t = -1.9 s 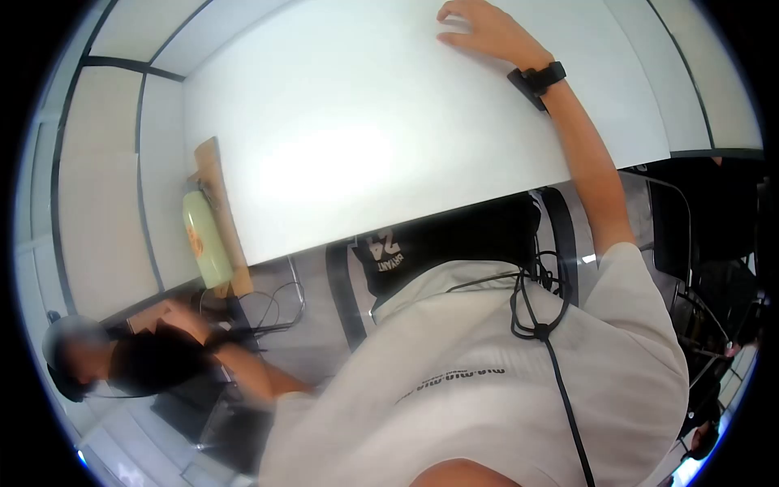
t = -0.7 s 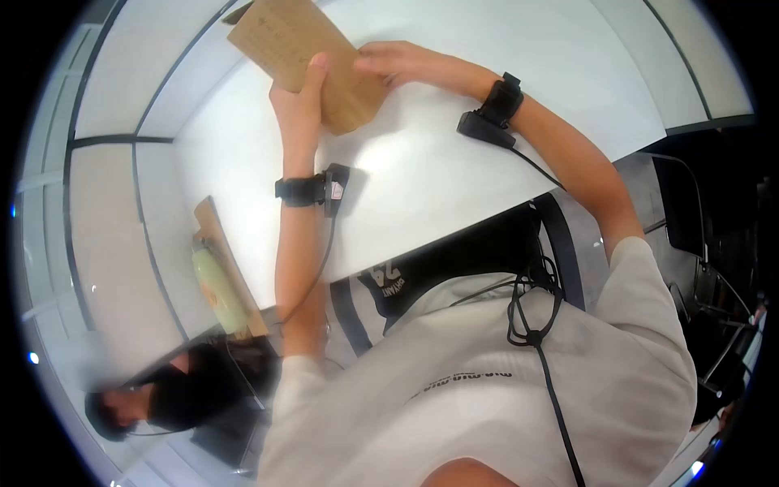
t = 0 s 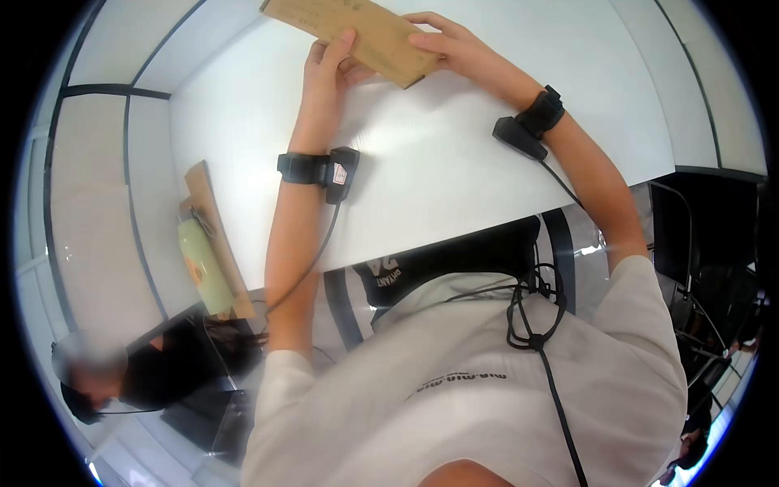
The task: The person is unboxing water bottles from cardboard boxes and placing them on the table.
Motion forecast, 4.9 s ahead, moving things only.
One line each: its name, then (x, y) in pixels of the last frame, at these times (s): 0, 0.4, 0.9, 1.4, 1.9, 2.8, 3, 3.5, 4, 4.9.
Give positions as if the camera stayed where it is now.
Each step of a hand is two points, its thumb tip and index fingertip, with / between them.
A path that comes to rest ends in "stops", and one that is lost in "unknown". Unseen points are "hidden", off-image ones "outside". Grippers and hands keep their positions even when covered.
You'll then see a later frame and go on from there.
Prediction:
brown cardboard bottle box: (355, 34) (344, 34) (335, 34) (340, 35) (336, 40) (372, 22) (379, 18) (384, 19) (383, 38) (393, 40)
left hand: (348, 27)/(356, 29) (335, 31)/(344, 25) (333, 32)/(337, 20) (338, 33)/(342, 21) (306, 28)/(334, 20) (276, 41)/(308, 29) (282, 37)/(308, 25) (293, 42)/(317, 28) (286, 44)/(300, 32) (308, 36)/(301, 26)
right hand: (410, 39)/(399, 23) (408, 57)/(396, 19) (410, 61)/(391, 16) (423, 55)/(402, 16) (429, 40)/(408, 12) (435, 5)/outside outside outside (421, 37)/(423, 11) (430, 16)/(429, 10)

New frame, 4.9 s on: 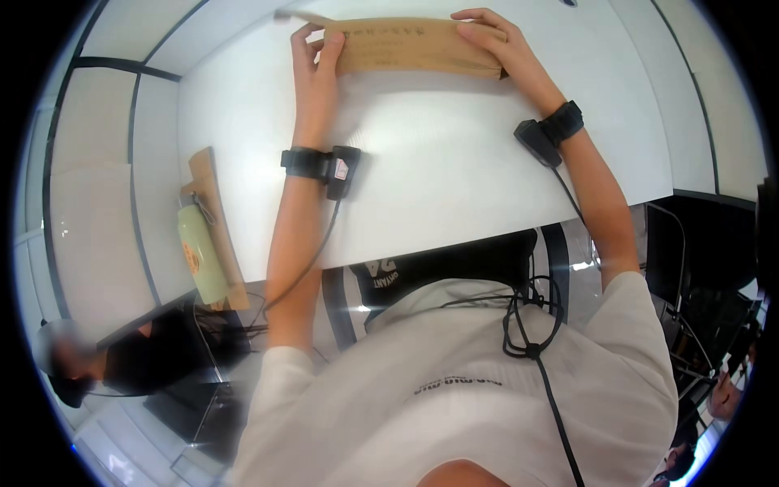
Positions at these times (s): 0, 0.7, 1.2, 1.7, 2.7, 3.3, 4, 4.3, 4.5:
brown cardboard bottle box: (416, 45) (395, 35) (388, 30) (414, 28) (411, 26) (411, 26) (412, 26) stops
left hand: (334, 30)/(325, 20) (312, 28)/(318, 24) (305, 28)/(311, 35) (360, 37)/(332, 25) (358, 35)/(326, 33) (355, 33)/(330, 31) (376, 41)/(321, 15) (396, 47)/(325, 3) (392, 44)/(325, 1)
right hand: (455, 26)/(453, 19) (486, 2)/(453, 1) (472, 24)/(452, 4) outside/(469, 4) outside/(474, 5) outside/(481, 6) (494, 1)/(474, 8) outside/(471, 8) outside/(477, 10)

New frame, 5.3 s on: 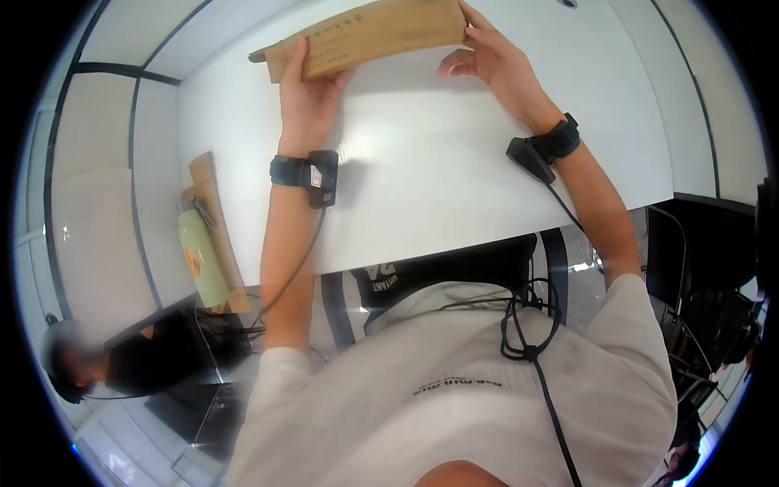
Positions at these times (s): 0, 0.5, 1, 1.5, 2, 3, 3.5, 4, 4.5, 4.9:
brown cardboard bottle box: (372, 33) (367, 30) (373, 29) (367, 31) (372, 31) (377, 27) (377, 31) (390, 29) (403, 29) (404, 26)
left hand: (300, 38)/(321, 30) (289, 38)/(312, 29) (294, 38)/(317, 28) (286, 37)/(317, 27) (290, 38)/(317, 26) (304, 35)/(322, 26) (305, 36)/(323, 28) (280, 41)/(326, 24) (323, 32)/(343, 30) (320, 38)/(341, 30)
right hand: (468, 19)/(448, 2) (451, 34)/(434, 21) (481, 18)/(439, 23) (466, 25)/(448, 34) (471, 32)/(464, 33) (468, 24)/(464, 6) (467, 23)/outside (486, 9)/outside (489, 5)/outside (499, 4)/outside

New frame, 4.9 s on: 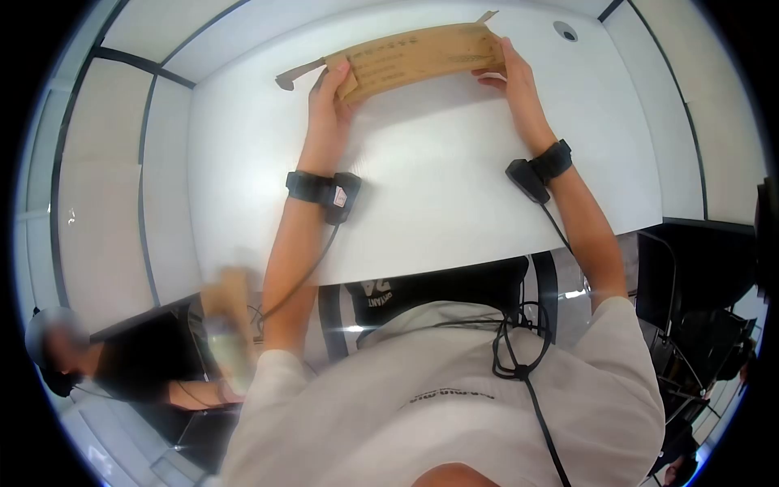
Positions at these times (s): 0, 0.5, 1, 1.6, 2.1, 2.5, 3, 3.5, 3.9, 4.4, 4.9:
brown cardboard bottle box: (417, 56) (413, 58) (417, 59) (406, 54) (411, 57) (414, 57) (391, 62) (392, 63) (388, 62) (378, 73) (376, 80)
left hand: (339, 61)/(359, 54) (330, 60)/(353, 53) (337, 59)/(360, 56) (325, 61)/(341, 54) (327, 61)/(331, 64) (334, 60)/(338, 56) (320, 60)/(323, 61) (335, 61)/(322, 54) (327, 57)/(316, 50) (306, 61)/(323, 53) (354, 66)/(372, 58)
right hand: (505, 40)/(480, 33) (505, 40)/(466, 47) (502, 39)/(465, 51) (507, 41)/(489, 38) (491, 54)/(474, 45) (497, 54)/(476, 46) (474, 65)/(459, 51) (468, 78)/(460, 58) (464, 79)/(458, 53) (451, 103)/(453, 67) (445, 109)/(460, 88)

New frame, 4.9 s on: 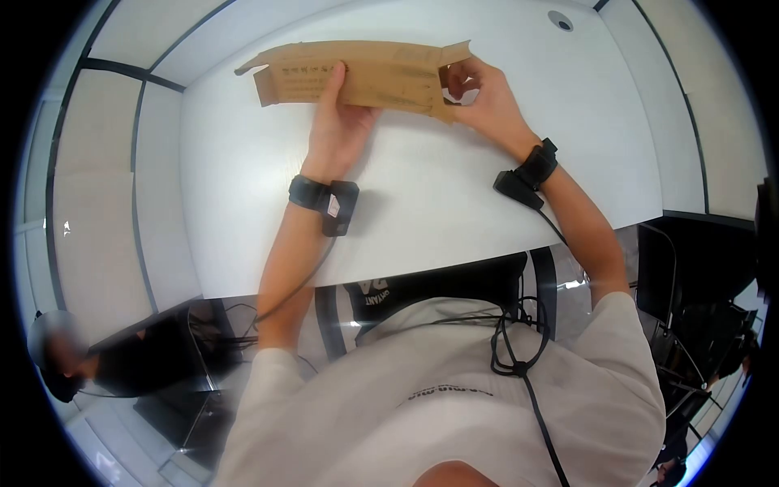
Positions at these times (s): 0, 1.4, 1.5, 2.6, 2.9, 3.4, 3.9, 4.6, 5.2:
brown cardboard bottle box: (360, 74) (333, 70) (334, 70) (271, 75) (278, 74) (318, 71) (277, 78) (341, 80) (378, 91)
white bottle with orange label: hidden (425, 93) (427, 96) (388, 89) (389, 94) (424, 128) (419, 123) (443, 68) (443, 72)
left hand: (336, 61)/(356, 52) (320, 57)/(340, 45) (323, 57)/(340, 47) (248, 68)/(268, 55) (252, 68)/(275, 52) (280, 62)/(309, 51) (250, 72)/(268, 57) (327, 62)/(332, 60) (372, 75)/(373, 70)
right hand: (433, 101)/(449, 80) (431, 94)/(425, 70) (427, 102)/(423, 70) (424, 113)/(426, 87) (426, 119)/(427, 82) (434, 150)/(426, 106) (432, 152)/(423, 107) (451, 62)/(434, 72) (442, 69)/(429, 61)

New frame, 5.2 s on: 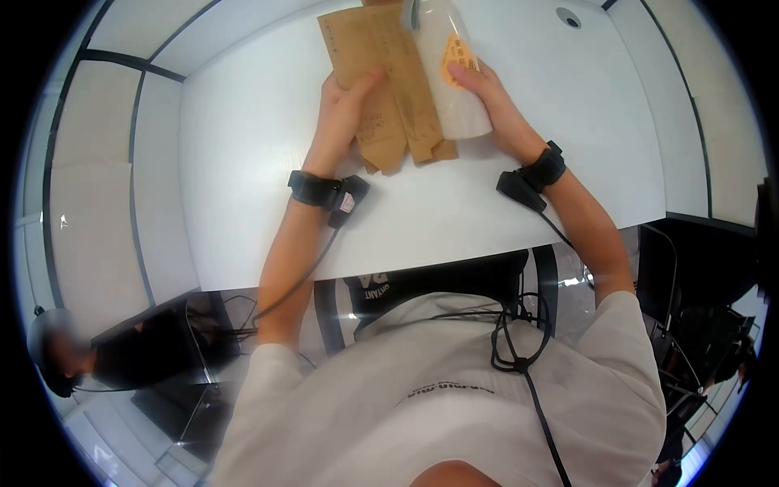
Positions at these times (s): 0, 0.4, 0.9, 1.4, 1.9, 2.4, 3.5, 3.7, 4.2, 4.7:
brown cardboard bottle box: (383, 83) (389, 84) (384, 84) (375, 84) (378, 83) (394, 84) (411, 93) stops
white bottle with orange label: (450, 65) (436, 72) (433, 74) (430, 79) (433, 78) (434, 76) (437, 76) (438, 77) (435, 78) (422, 81)
left hand: (377, 66)/(379, 61) (380, 64)/(384, 59) (375, 64)/(383, 60) (365, 60)/(374, 57) (364, 61)/(377, 57) (375, 66)/(393, 64) (384, 71)/(403, 68) (383, 71)/(401, 70) (398, 70)/(408, 68) (403, 73)/(404, 64)
right hand: (451, 62)/(436, 53) (432, 83)/(429, 63) (429, 86)/(433, 60) (424, 91)/(429, 65) (426, 88)/(431, 66) (432, 89)/(426, 61) (438, 72)/(441, 36) (440, 69)/(441, 41) (443, 64)/(465, 74) (448, 71)/(450, 77)

